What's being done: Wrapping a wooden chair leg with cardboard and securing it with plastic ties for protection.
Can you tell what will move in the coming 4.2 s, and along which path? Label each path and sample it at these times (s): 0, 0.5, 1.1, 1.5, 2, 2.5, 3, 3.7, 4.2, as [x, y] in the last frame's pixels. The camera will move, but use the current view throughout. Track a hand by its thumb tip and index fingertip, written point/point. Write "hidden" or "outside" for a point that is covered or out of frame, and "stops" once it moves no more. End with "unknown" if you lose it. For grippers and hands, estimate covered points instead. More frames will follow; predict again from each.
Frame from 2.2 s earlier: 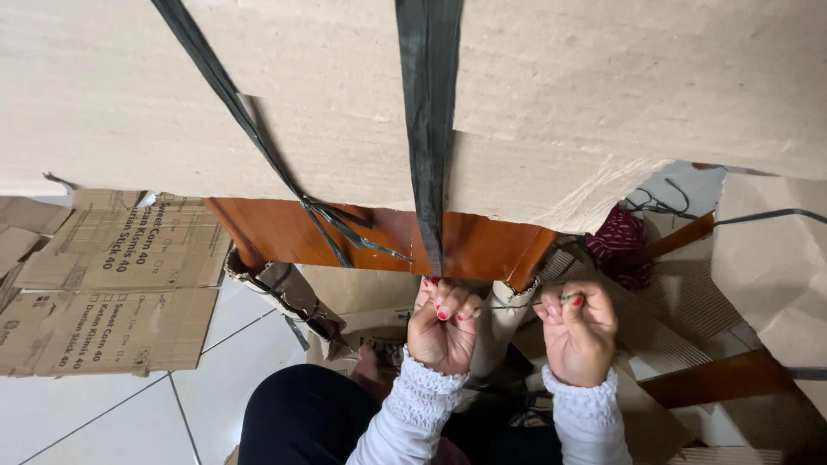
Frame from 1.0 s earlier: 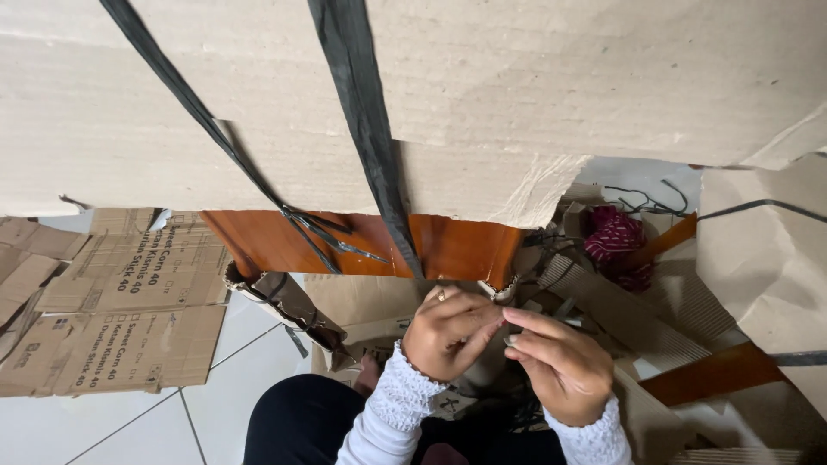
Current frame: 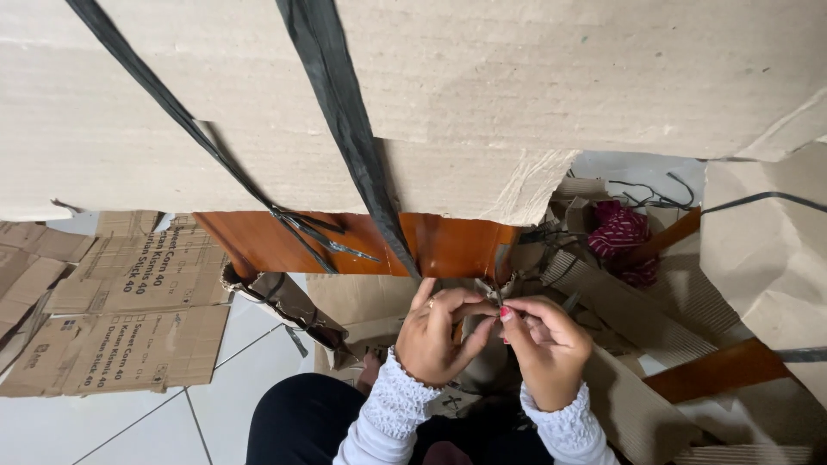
bunch of dark plastic strips: hidden hidden hidden hidden hidden hidden hidden [418, 342] [433, 364]
left hand: [489, 323]/[474, 301] [488, 319]/[465, 311] [490, 321]/[458, 288] [485, 313]/[454, 330] [470, 323]/[450, 321] [483, 318]/[473, 297] [470, 307]/[463, 300] [412, 394]/[406, 376] [439, 373]/[442, 374]
right hand: [506, 312]/[507, 304] [502, 314]/[501, 304] [503, 314]/[500, 307] [502, 324]/[501, 304] [515, 315]/[515, 315] [519, 312]/[526, 305] [523, 309]/[537, 299] [434, 397]/[423, 377] [465, 367]/[460, 365]

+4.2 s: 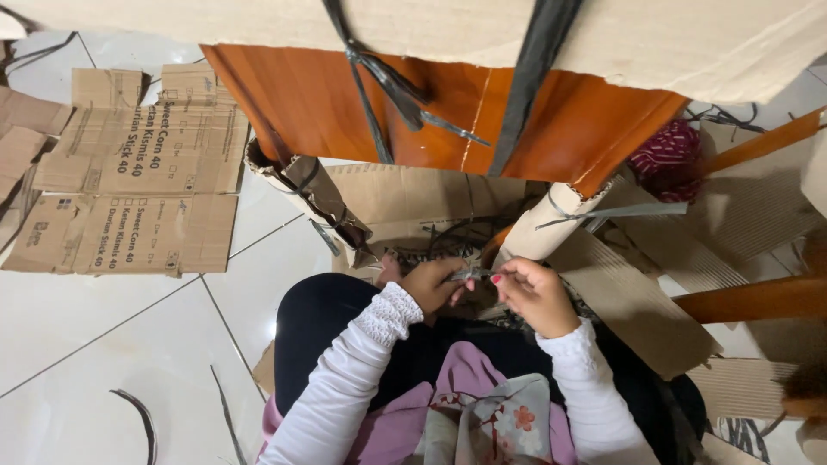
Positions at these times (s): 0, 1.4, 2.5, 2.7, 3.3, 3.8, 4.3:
bunch of dark plastic strips: [463, 273] [440, 266] [452, 290] [442, 277] [450, 268] [462, 275] [420, 234]
short dark plastic tie: hidden hidden hidden hidden hidden [510, 228] [620, 243]
left hand: [468, 281]/[471, 283] [439, 318]/[435, 310] [439, 288]/[445, 291] [430, 292]/[437, 289] [423, 275]/[439, 254] [469, 283]/[480, 300] [450, 272]/[437, 264]
right hand: [500, 278]/[495, 276] [427, 276]/[447, 255] [467, 299]/[463, 287] [444, 262]/[446, 247] [459, 298]/[445, 291] [502, 333]/[496, 301] [647, 286]/[631, 271]

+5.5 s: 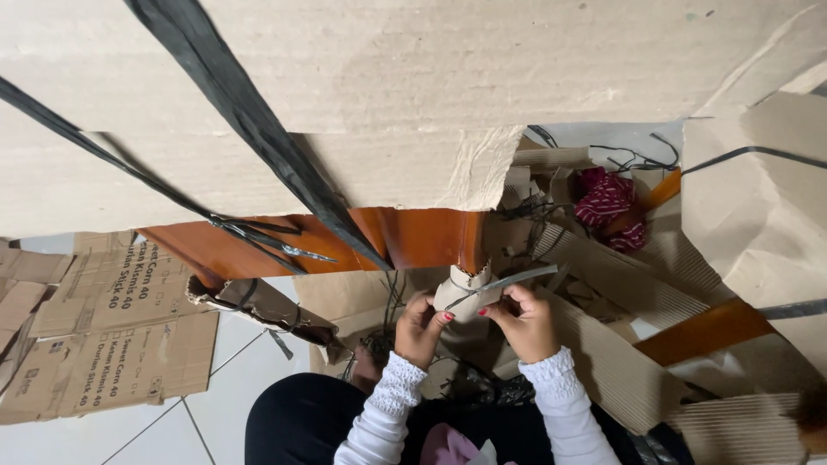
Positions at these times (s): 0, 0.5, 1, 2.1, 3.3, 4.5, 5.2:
short dark plastic tie: [498, 307] [446, 316] [448, 320] [450, 321] [429, 317] [452, 333] [447, 334]
left hand: [452, 312]/[441, 305] [448, 301]/[443, 294] [453, 298]/[468, 300] [447, 299]/[461, 300] [445, 310]/[443, 296] [443, 335]/[451, 342] [435, 330]/[443, 347]
right hand: [472, 303]/[491, 296] [469, 302]/[479, 297] [463, 299]/[467, 303] [451, 322]/[464, 295] [446, 323]/[453, 300] [450, 323]/[462, 314] [448, 322]/[460, 311]

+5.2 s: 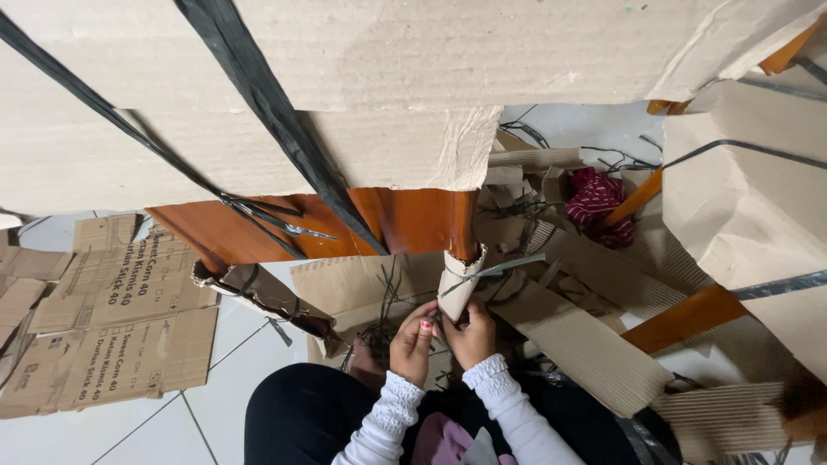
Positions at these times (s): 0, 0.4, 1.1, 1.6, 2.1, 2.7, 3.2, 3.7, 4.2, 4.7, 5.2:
left hand: [429, 321]/[438, 337] [447, 328]/[450, 323] [454, 339]/[459, 327] [441, 323]/[440, 311] [437, 312]/[426, 288] [447, 325]/[442, 320] [444, 337]/[440, 327] [433, 338]/[431, 344] [420, 312]/[428, 328] [409, 309]/[422, 317] [440, 326]/[431, 310]
right hand: [443, 315]/[454, 304] [455, 330]/[460, 299] [453, 346]/[452, 343] [449, 332]/[449, 332] [451, 321]/[441, 321] [452, 332]/[448, 333] [457, 332]/[447, 326] [452, 335]/[443, 328] [452, 336]/[453, 337] [471, 310]/[472, 309] [467, 311]/[470, 307]

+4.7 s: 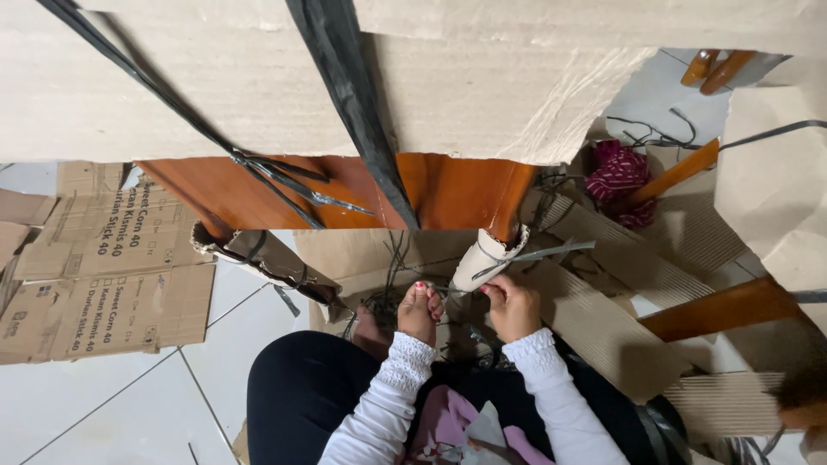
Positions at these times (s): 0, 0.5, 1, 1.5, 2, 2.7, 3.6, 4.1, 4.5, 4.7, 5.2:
left hand: [417, 280]/[430, 290] [449, 299]/[440, 282] [468, 301]/[460, 293] [465, 306]/[466, 300] [456, 295]/[451, 297] [456, 323]/[459, 298] [458, 299]/[452, 271] [457, 307]/[453, 272] [451, 301]/[442, 276] [442, 297]/[433, 275] [386, 334]/[390, 317]
right hand: [483, 286]/[484, 284] [479, 286]/[482, 282] [486, 303]/[493, 301] [477, 304]/[470, 294] [467, 304]/[468, 298] [460, 304]/[463, 301] [467, 304]/[469, 297] [467, 309]/[470, 298] [475, 296]/[487, 301] [478, 297]/[491, 290] [424, 333]/[414, 325]

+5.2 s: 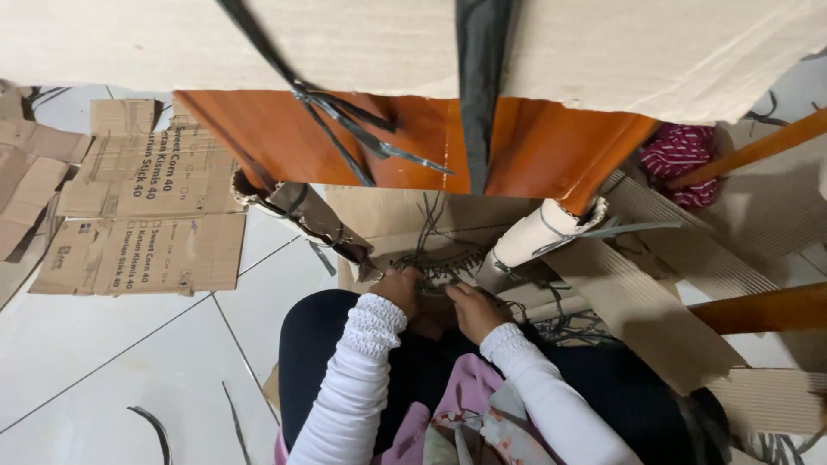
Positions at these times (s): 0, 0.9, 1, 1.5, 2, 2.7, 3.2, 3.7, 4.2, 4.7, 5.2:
dark plastic tie strip: hidden hidden hidden [494, 302] [502, 303] [565, 281] [518, 264] [503, 278] [490, 292] [499, 298] [489, 292]
left hand: [415, 298]/[420, 281] [443, 317]/[440, 276] [444, 317]/[440, 270] [472, 296]/[465, 300] [495, 300]/[494, 296] [462, 313]/[457, 306] [463, 271]/[448, 255] [470, 292]/[474, 271] [474, 314]/[476, 311] [489, 302]/[501, 297] [482, 299]/[486, 291]
right hand: [453, 301]/[443, 292] [447, 285]/[460, 267] [447, 288]/[453, 275] [527, 306]/[520, 293] [513, 306]/[512, 318] [613, 282]/[622, 281] [539, 258]/[538, 250] [511, 271]/[509, 256] [501, 282]/[499, 278] [503, 310]/[498, 309] [492, 299]/[492, 285]

